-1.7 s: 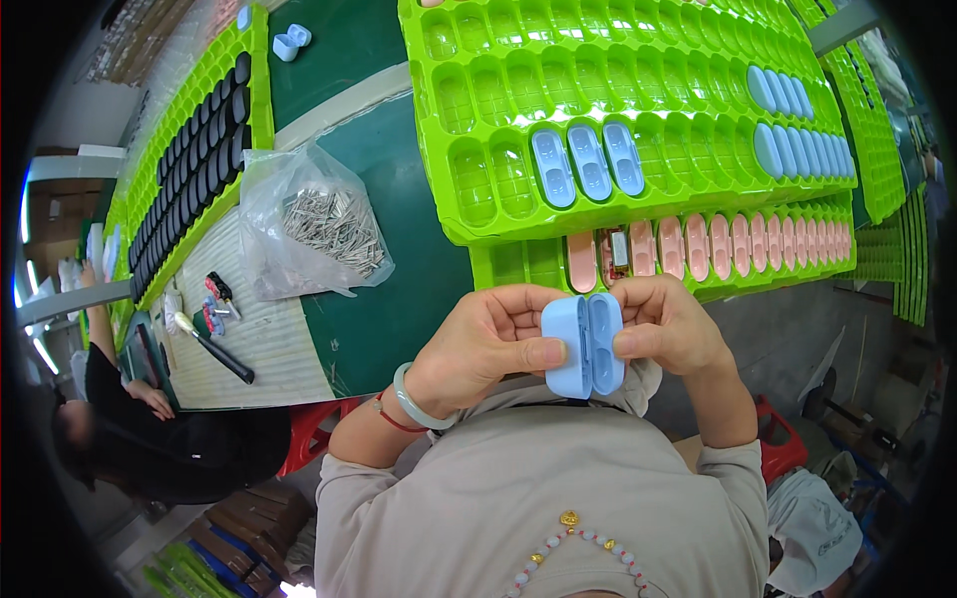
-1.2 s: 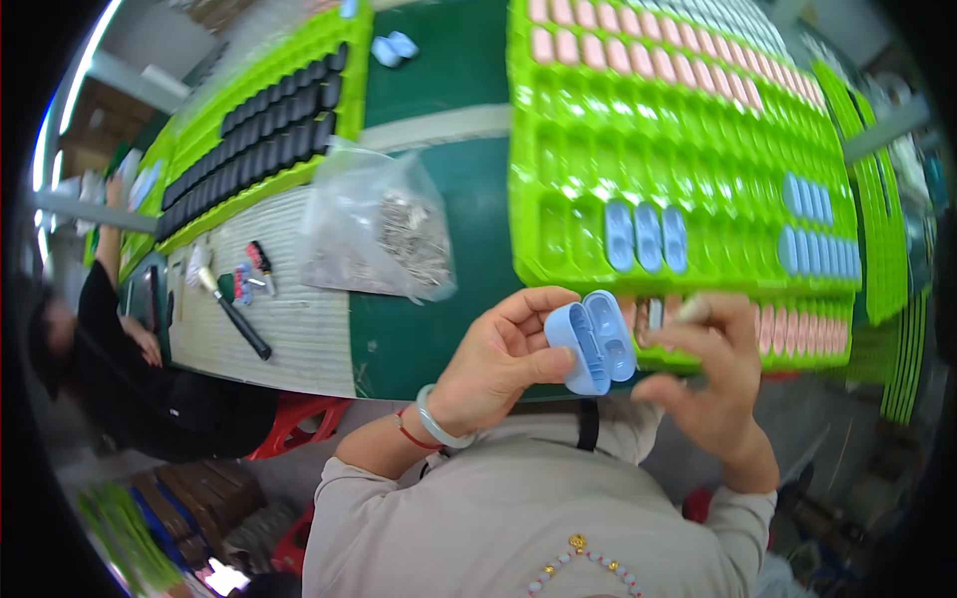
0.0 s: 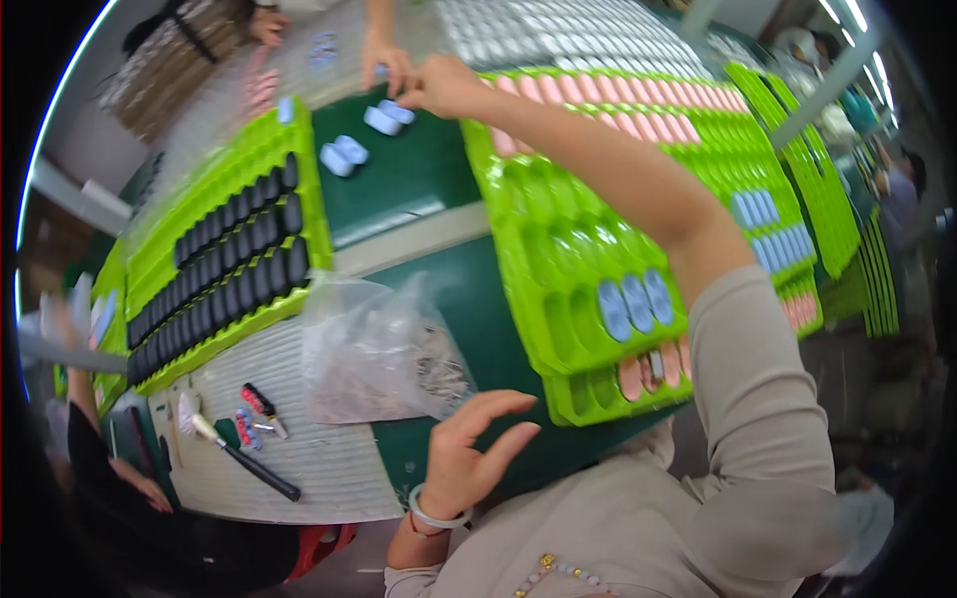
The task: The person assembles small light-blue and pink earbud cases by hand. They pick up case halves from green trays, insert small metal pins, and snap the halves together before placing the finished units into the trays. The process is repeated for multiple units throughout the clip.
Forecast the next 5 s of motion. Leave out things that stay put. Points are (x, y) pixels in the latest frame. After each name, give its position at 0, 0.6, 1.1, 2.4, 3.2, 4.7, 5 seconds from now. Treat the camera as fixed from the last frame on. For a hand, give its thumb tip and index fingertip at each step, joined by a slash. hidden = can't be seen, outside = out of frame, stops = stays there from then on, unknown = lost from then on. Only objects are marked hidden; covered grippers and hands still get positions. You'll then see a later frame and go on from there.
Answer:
light-blue earbud case lid: (615, 309) (615, 309) (624, 319) (673, 396) (667, 393) (657, 410) (653, 417)
light-blue earbud case body: (761, 254) (761, 254) (761, 254) (761, 254) (761, 254) (622, 422) (577, 409)
left hand: (531, 428)/(525, 402) (595, 312)/(607, 296) (611, 301)/(627, 299) (649, 409)/(653, 396) (644, 407)/(646, 394) (626, 436)/(602, 360) (580, 435)/(569, 387)
right hand: (398, 107)/(414, 93) (775, 238)/(775, 228) (741, 375)/(739, 363) (675, 413)/(666, 374) (669, 408)/(659, 373) (670, 419)/(645, 389) (666, 427)/(636, 396)

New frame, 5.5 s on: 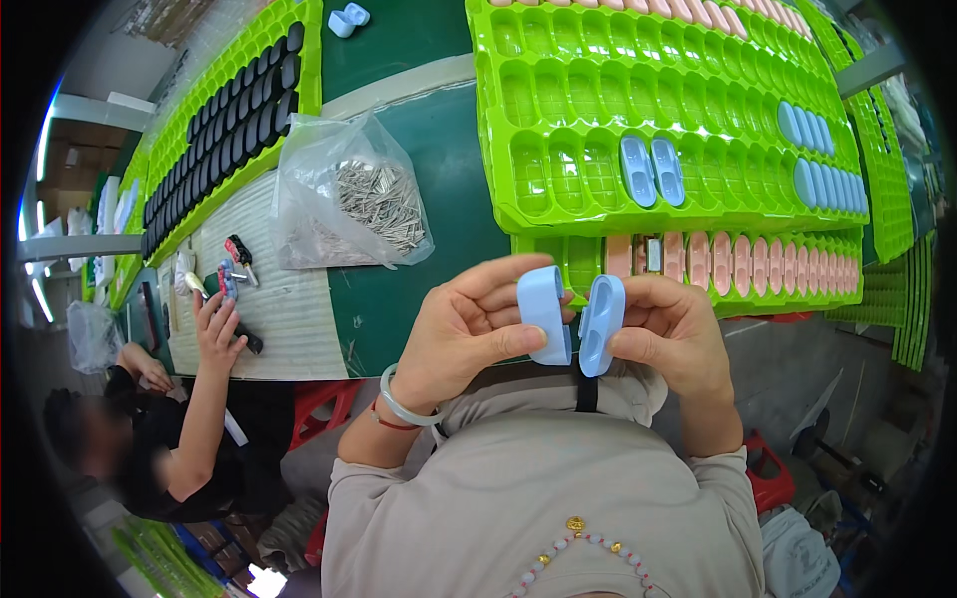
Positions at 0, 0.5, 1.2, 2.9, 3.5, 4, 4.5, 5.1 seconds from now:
light-blue earbud case lid: (601, 324) (601, 314) (618, 345) outside stops
light-blue earbud case body: (544, 315) (572, 316) (578, 349) (403, 5) stops
light-blue earbud case lid: (637, 170) (637, 170) (637, 170) (637, 170) (637, 170) (651, 191) (637, 320) (637, 342)
left hand: (542, 336)/(545, 260) (582, 346)/(579, 282) (571, 351)/(588, 296) (390, 6)/outside (383, 3)/outside (656, 184)/(665, 163) (615, 315)/(630, 292) (609, 338)/(628, 320)
right hand: (611, 343)/(597, 289) (605, 335)/(598, 293) (630, 342)/(597, 317) (679, 216)/(695, 207) (659, 196)/(666, 197) (679, 214)/(693, 211) (642, 344)/(663, 289) (650, 358)/(661, 313)

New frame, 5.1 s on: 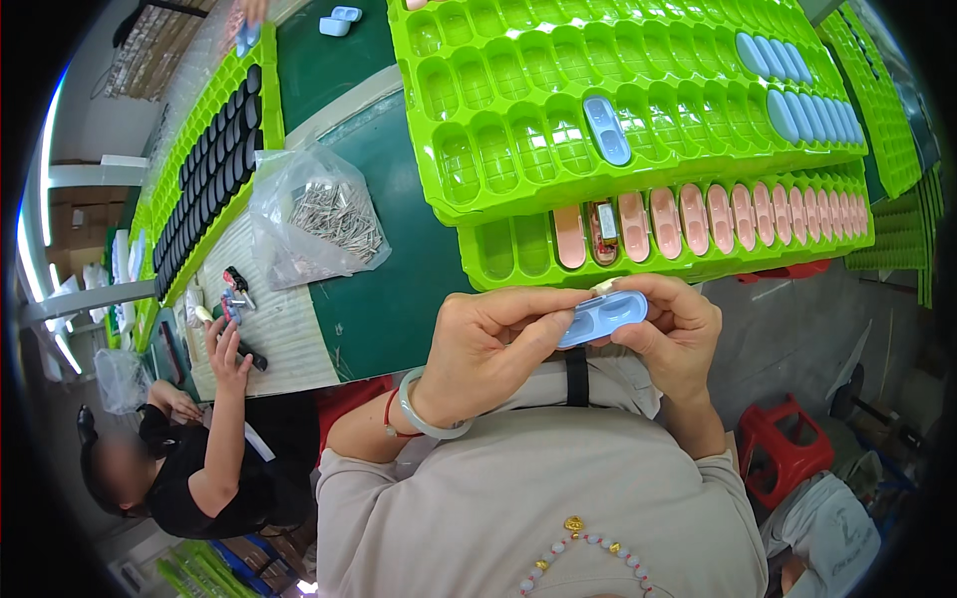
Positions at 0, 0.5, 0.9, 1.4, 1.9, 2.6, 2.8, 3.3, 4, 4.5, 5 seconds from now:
light-blue earbud case lid: (601, 318) (605, 315) (610, 289) (786, 245) (761, 240) (629, 273) (587, 281) (589, 267) (575, 284) (583, 290) (586, 296)
light-blue earbud case body: (749, 54) (749, 54) (749, 54) (749, 54) (739, 65) (544, 259) (505, 280) (498, 261) (539, 282) (548, 290) (540, 293)
left hand: (557, 318)/(579, 296) (559, 314)/(578, 293) (581, 293)/(594, 266) (724, 89)/(746, 71) (746, 52)/(726, 47) (539, 237)/(561, 207) (505, 282)/(517, 226) (469, 254)/(478, 200) (547, 314)/(545, 239) (554, 317)/(553, 248) (547, 299)/(561, 239)
right hand: (611, 334)/(616, 284) (615, 327)/(619, 277) (614, 323)/(633, 256) (804, 261)/(795, 218) (776, 252)/(776, 215) (637, 293)/(620, 244) (592, 305)/(573, 260) (595, 292)/(577, 242) (577, 314)/(569, 264) (581, 315)/(581, 277) (584, 327)/(585, 287)

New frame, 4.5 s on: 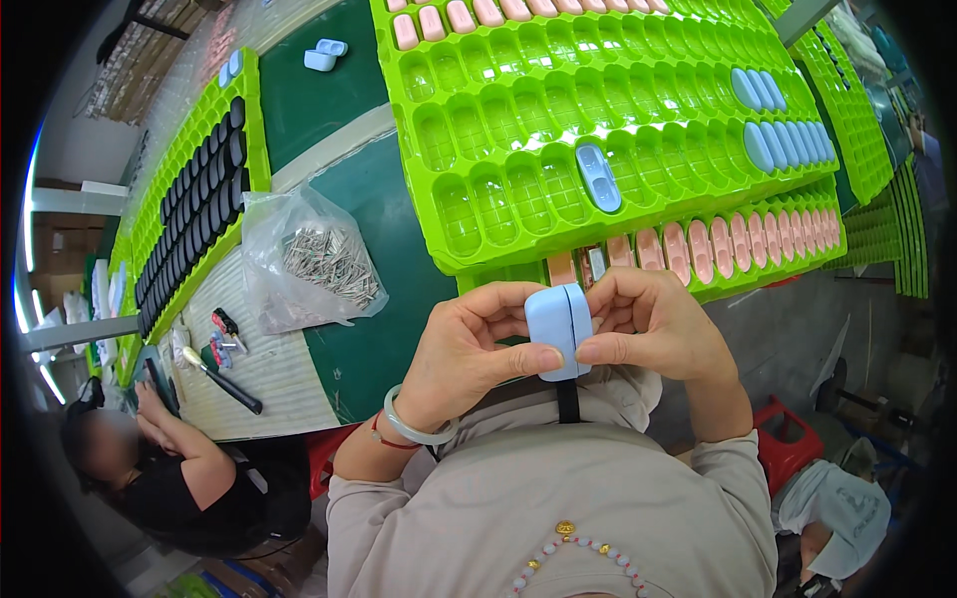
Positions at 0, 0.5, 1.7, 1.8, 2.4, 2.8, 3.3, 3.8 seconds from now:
light-blue earbud case lid: (580, 329) (583, 334) (588, 345) (588, 343) (575, 341) (578, 340) (589, 347) (573, 325)
left hand: (560, 359)/(552, 293) (552, 343)/(561, 286) (559, 368)/(563, 306) (559, 372)/(565, 311) (574, 367)/(566, 325) (570, 366)/(568, 326) (569, 361)/(576, 319) (529, 341)/(532, 278)
right hand: (582, 355)/(579, 319) (587, 365)/(584, 329) (592, 369)/(586, 337) (591, 366)/(586, 335) (581, 374)/(588, 339) (582, 375)/(589, 342) (596, 367)/(588, 341) (597, 363)/(616, 302)

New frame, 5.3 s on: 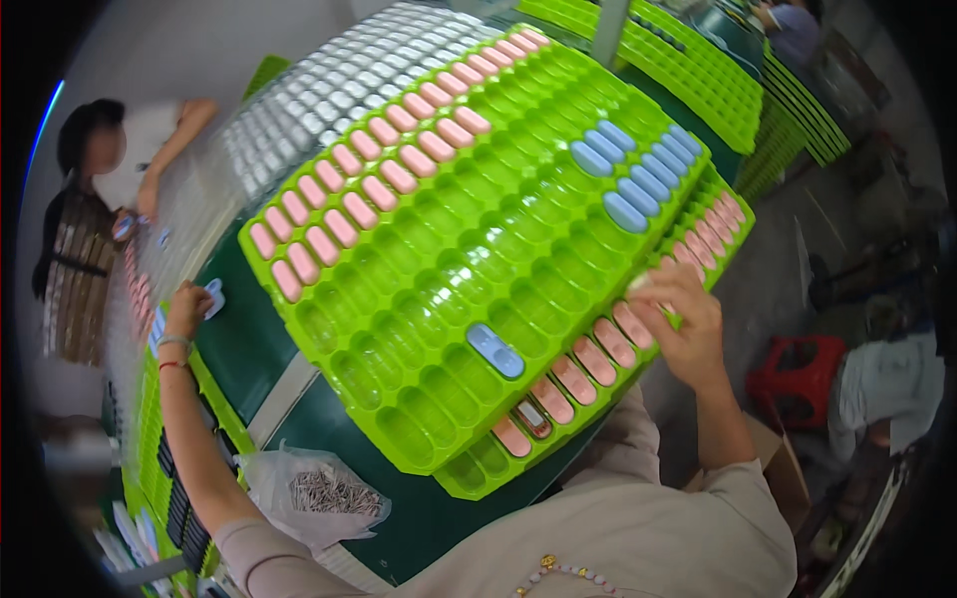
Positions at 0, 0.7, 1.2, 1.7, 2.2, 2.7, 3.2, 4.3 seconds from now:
light-blue earbud case lid: (495, 350) (495, 350) (493, 362) (502, 450) (548, 464) (576, 379) (584, 415) (529, 469)
light-blue earbud case body: (624, 211) (610, 208) (618, 209) (485, 360) (483, 366) (494, 337) (515, 467) (492, 491)
left hand: (204, 308)/(202, 305) (226, 321)/(220, 301) (481, 343)/(496, 330) (489, 463)/(482, 438) (541, 493)/(527, 464) (496, 351)/(471, 327) (512, 479)/(485, 420) (513, 503)/(481, 451)
right hand: (639, 304)/(641, 292) (612, 206)/(625, 188) (620, 221)/(632, 202) (505, 368)/(490, 341) (558, 476)/(530, 446) (590, 382)/(566, 365) (595, 420)/(566, 400) (538, 481)/(514, 457)

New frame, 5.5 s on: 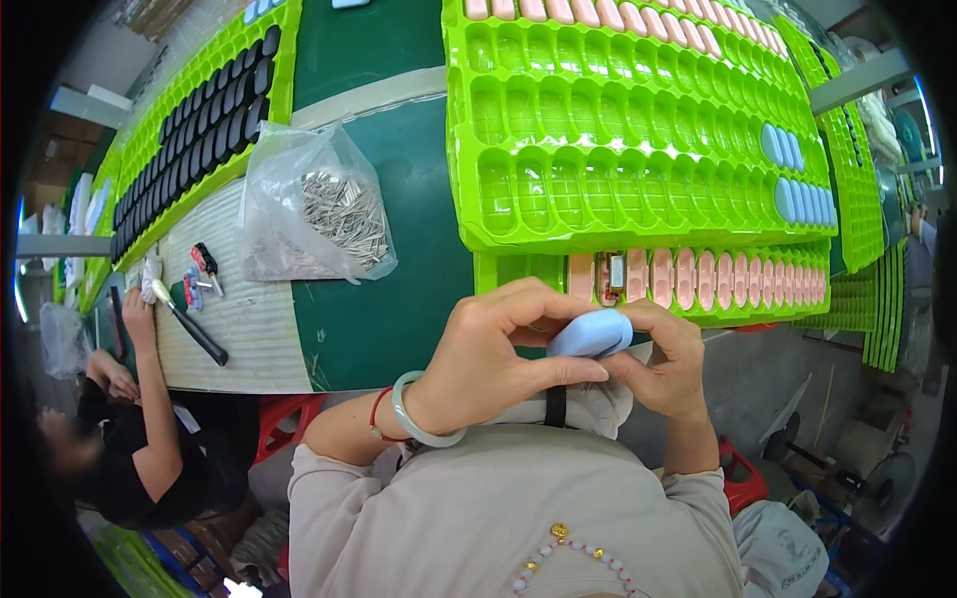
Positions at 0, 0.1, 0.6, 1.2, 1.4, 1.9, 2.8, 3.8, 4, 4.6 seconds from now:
light-blue earbud case lid: (612, 336) (614, 337) (601, 345) (618, 342) (617, 343) (509, 177) outside outside outside hidden
light-blue earbud case body: (586, 335) (582, 336) (566, 341) (579, 342) (576, 344) (459, 225) outside outside outside hidden
green plastic slotted tray: (646, 112) (646, 112) (646, 112) (646, 112) (646, 112) (646, 112) (646, 112) (629, 111) (651, 97) (606, 35)
left hand: (590, 375)/(592, 313) (588, 370)/(587, 315) (544, 356)/(558, 316) (550, 348)/(567, 314) (541, 346)/(561, 308) (465, 231)/(483, 194) (457, 251)/(467, 231) (476, 196)/(445, 151) (482, 107)/(507, 108) outside/(512, 2)
right hand: (592, 359)/(606, 319) (595, 366)/(603, 326) (582, 362)/(577, 333) (604, 356)/(582, 332) (602, 352)/(580, 318) (538, 304)/(534, 277) (345, 50)/(349, 39) (768, 297)/(800, 281) (666, 329)/(698, 298) (645, 337)/(674, 323)

